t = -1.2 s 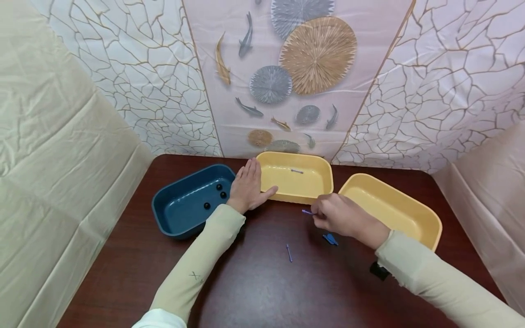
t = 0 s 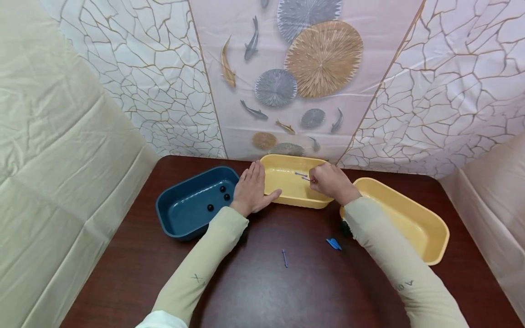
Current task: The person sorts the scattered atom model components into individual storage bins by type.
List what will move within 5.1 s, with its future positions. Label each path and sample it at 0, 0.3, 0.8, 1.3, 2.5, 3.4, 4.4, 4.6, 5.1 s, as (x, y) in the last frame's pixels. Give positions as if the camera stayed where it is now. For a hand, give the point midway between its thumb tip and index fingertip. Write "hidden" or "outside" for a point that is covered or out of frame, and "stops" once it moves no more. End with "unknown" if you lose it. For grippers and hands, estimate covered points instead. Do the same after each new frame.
thin purple bond stick: (285, 259) (285, 259) (285, 259) (285, 259) (285, 259) (283, 255) (297, 233) (302, 223) (309, 199)
right hand: (321, 182) (319, 181) (315, 179) (318, 179) (305, 249) (292, 261) (309, 237) (316, 228) (322, 204)

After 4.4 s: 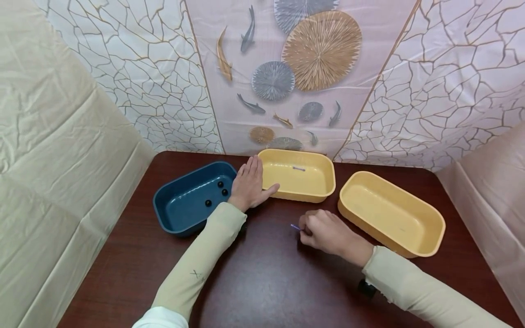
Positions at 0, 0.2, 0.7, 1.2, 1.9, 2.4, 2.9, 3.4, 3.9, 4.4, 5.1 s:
thin purple bond stick: (296, 228) (301, 217) (308, 193) (306, 179) (304, 171) (303, 181) (303, 181) hidden hidden hidden hidden
right hand: (308, 231) (314, 223) (320, 199) (318, 184) (320, 175) (310, 173) (332, 169) (359, 179) (385, 200) (409, 215) (424, 226)

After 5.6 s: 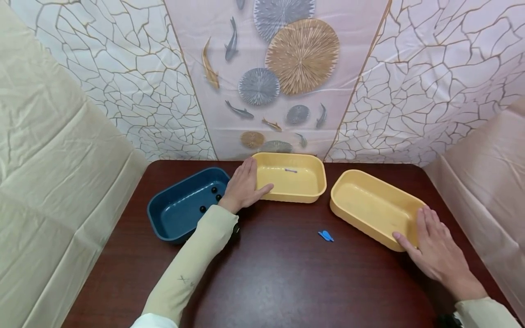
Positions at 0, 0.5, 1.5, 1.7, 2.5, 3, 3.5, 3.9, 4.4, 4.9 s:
blue teardrop-shaped model piece: (325, 236) (325, 236) (325, 236) (325, 236) (325, 235) (325, 236) (322, 233) (330, 223) (351, 211) (367, 203)
left hand: (269, 171) (288, 182) (319, 231) (320, 231) (324, 234) (323, 234) (319, 231) (327, 221) (347, 208) (364, 201)

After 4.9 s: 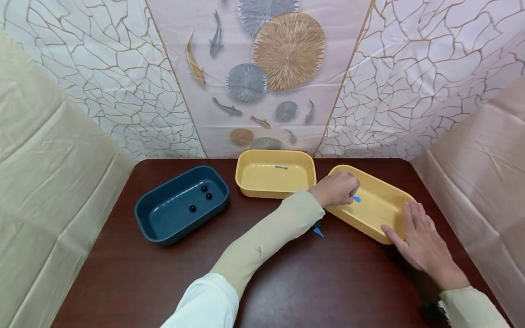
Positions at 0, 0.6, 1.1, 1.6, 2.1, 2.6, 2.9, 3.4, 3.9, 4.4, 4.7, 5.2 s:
blue teardrop-shaped model piece: (356, 199) (346, 206) stops
blue teardrop-shaped model piece: (318, 232) (318, 232) (318, 232) (318, 232) (318, 231) (319, 231) (320, 230) (321, 230) (321, 229) (325, 227) (330, 223) (341, 210)
left hand: (353, 196) (353, 195) (332, 190) (320, 215) (318, 228) (318, 229) (320, 229) (321, 229) (320, 227) (322, 224) (325, 220) (336, 208)

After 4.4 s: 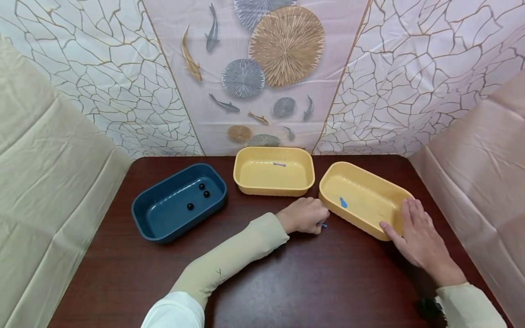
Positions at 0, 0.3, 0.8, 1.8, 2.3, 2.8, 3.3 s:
blue teardrop-shaped model piece: (323, 224) (328, 220) (339, 207) (352, 196) (349, 207) stops
left hand: (320, 222) (324, 218) (335, 205) (350, 194) (354, 195) (335, 187) (305, 190)

